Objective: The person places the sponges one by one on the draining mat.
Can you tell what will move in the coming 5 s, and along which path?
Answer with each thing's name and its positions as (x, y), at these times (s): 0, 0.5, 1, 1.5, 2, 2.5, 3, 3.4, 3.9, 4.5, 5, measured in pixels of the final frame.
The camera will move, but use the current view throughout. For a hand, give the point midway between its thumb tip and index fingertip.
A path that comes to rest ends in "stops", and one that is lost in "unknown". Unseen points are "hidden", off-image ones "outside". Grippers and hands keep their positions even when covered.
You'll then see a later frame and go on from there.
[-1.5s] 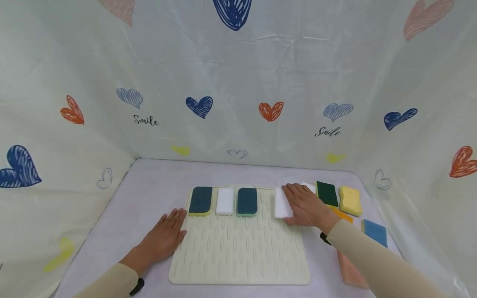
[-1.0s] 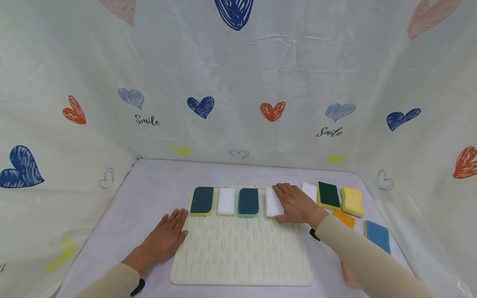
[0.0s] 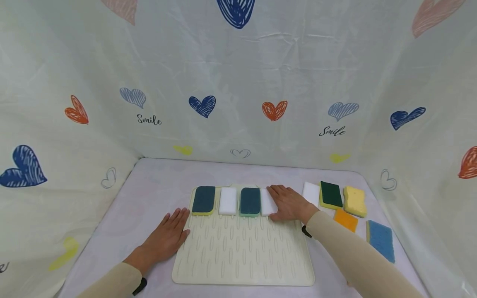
right hand: (267, 203) (265, 203) (266, 203) (269, 201) (289, 182) (312, 183) (314, 189) (311, 193) stops

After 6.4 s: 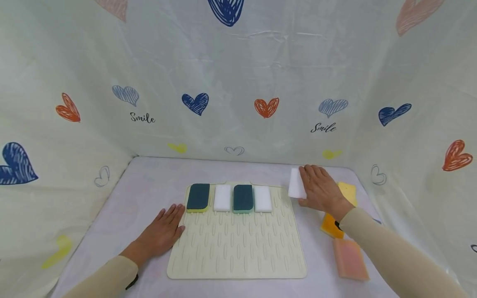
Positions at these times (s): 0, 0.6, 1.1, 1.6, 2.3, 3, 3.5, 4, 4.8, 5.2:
white sponge: (297, 183) (289, 189) (283, 194) (280, 197) stops
right hand: (300, 184) (290, 190) (283, 195) (281, 198) (281, 199) (280, 200) (289, 190) (308, 184) (323, 191) (324, 192)

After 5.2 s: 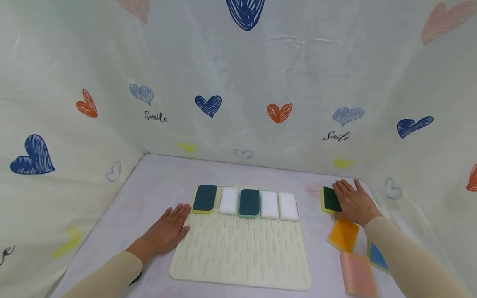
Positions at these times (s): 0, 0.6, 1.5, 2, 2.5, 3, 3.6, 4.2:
dark green and yellow sponge: (331, 199) (331, 200) (325, 186) (313, 185) (295, 189) (275, 195) (246, 211) (214, 228)
right hand: (334, 202) (334, 204) (329, 190) (316, 188) (298, 191) (276, 197) (246, 214) (212, 232)

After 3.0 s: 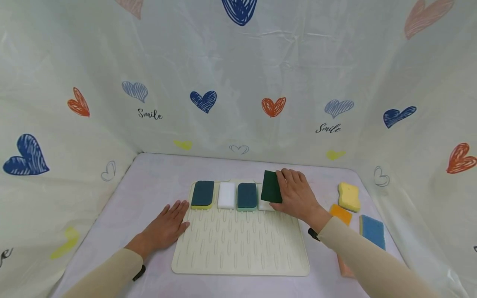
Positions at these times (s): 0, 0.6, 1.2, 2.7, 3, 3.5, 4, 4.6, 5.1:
dark green and yellow sponge: (273, 187) (245, 204) (214, 223) (193, 236) stops
right hand: (273, 190) (244, 207) (212, 226) (190, 240) (190, 240) (190, 241) (199, 234) (268, 221) (326, 242)

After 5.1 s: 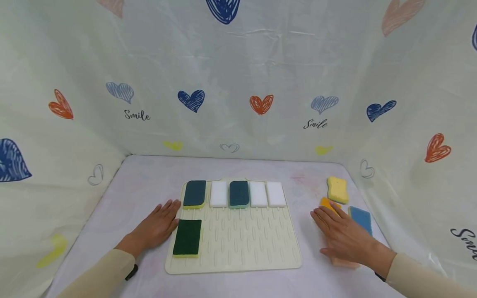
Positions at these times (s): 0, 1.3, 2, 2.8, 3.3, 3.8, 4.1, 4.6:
pink sponge: (343, 260) (342, 248) (324, 227) (285, 211) (268, 212) (244, 222) (230, 228) (221, 235)
orange and yellow sponge: (326, 204) (326, 204) (316, 200) (303, 191) stops
right hand: (317, 234) (342, 253) (325, 231) (286, 213) (269, 213) (243, 224) (229, 231) (220, 238)

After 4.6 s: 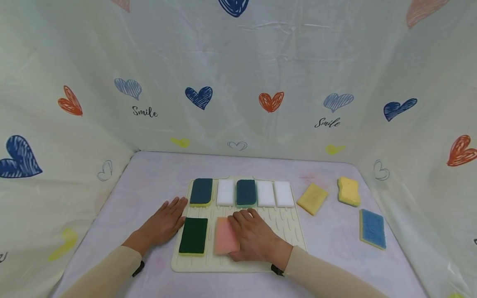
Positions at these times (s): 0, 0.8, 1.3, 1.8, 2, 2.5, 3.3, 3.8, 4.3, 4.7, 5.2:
blue sponge: (373, 228) (373, 228) (373, 228) (373, 228) (373, 228) (373, 228) (373, 228) (375, 227) (376, 227) (376, 225) (374, 206)
right hand: (226, 238) (223, 238) (223, 238) (225, 238) (235, 231) (293, 208) (371, 228) (377, 231) (375, 230) (377, 229) (375, 213)

